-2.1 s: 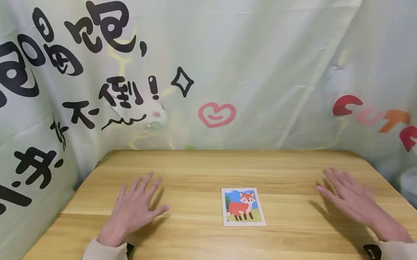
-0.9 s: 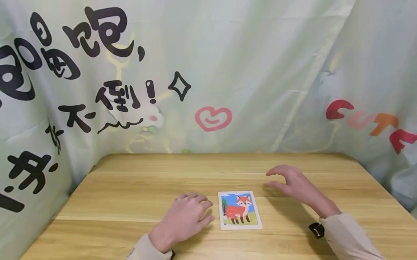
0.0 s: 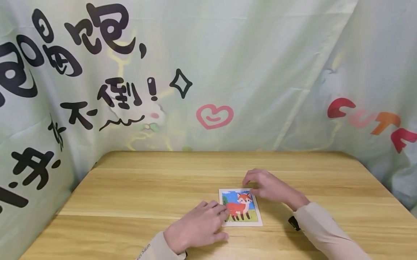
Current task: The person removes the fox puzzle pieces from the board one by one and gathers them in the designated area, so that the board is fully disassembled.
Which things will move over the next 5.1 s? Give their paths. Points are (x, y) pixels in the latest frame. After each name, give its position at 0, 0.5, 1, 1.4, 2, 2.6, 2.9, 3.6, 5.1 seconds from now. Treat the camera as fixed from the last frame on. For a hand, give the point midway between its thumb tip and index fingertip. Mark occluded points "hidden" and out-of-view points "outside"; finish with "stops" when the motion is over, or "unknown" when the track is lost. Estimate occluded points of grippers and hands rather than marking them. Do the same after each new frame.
left hand: (234, 228) (232, 236) (233, 237) (233, 237) (234, 235) (233, 235) (233, 235) (231, 233) (230, 237)
right hand: (249, 191) (239, 198) (235, 199) (233, 198) (230, 196) (232, 197) stops

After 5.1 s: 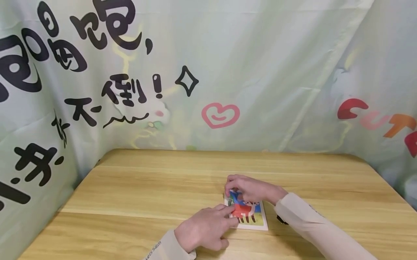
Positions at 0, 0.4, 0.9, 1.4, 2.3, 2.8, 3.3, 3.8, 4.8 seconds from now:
sky and treetop puzzle piece: (233, 196) (240, 197) (249, 195) (239, 195) (249, 182) (267, 181) (274, 186) (277, 189) (277, 193)
right hand: (237, 200) (245, 199) (249, 203) (237, 201) (251, 179) (268, 178) (273, 183) (276, 185) (252, 190)

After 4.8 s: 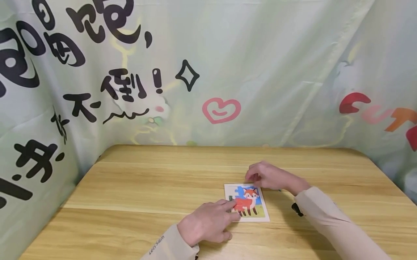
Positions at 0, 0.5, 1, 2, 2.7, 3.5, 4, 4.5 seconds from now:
blue puzzle piece with fox ear: (244, 191) (244, 191) (244, 192) (244, 191) (243, 184) (260, 179) (272, 178) (282, 178)
right hand: (253, 185) (245, 193) (246, 193) (246, 193) (245, 182) (264, 177) (275, 176) (286, 176)

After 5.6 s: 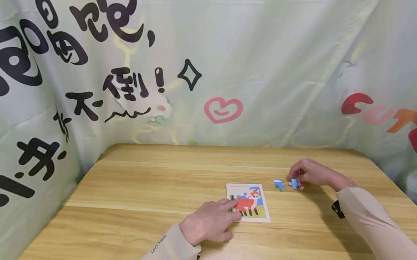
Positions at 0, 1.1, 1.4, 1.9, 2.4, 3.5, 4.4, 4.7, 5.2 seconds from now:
left hand: (240, 232) (240, 232) (240, 232) (240, 232) (241, 232) (240, 231) (260, 226) stops
right hand: (297, 181) (285, 180) (273, 186) (260, 192) stops

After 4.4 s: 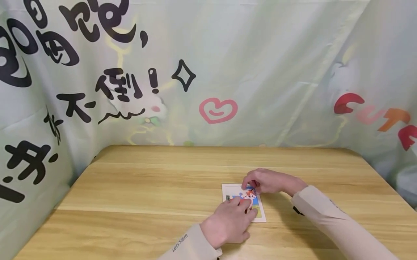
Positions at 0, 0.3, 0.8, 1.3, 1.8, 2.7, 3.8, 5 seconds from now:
fox head corner puzzle piece: (250, 191) (251, 192) (251, 191) (255, 187) (276, 181) (304, 184) (308, 188) (308, 188)
left hand: (255, 226) (258, 227) (258, 227) (259, 226) (258, 228) (262, 239) (250, 251) (250, 248)
right hand: (254, 191) (255, 192) (254, 191) (257, 184) (276, 176) (306, 180) (302, 179) (247, 188)

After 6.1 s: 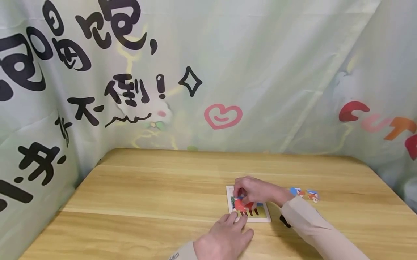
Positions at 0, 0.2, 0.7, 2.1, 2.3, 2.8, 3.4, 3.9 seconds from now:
fox tail and tree puzzle piece: (237, 202) (238, 202) (237, 200) (265, 195) (272, 197) (282, 203) (285, 206) (285, 206)
right hand: (242, 202) (243, 202) (240, 201) (269, 192) (275, 195) (283, 200) (284, 199) (267, 193)

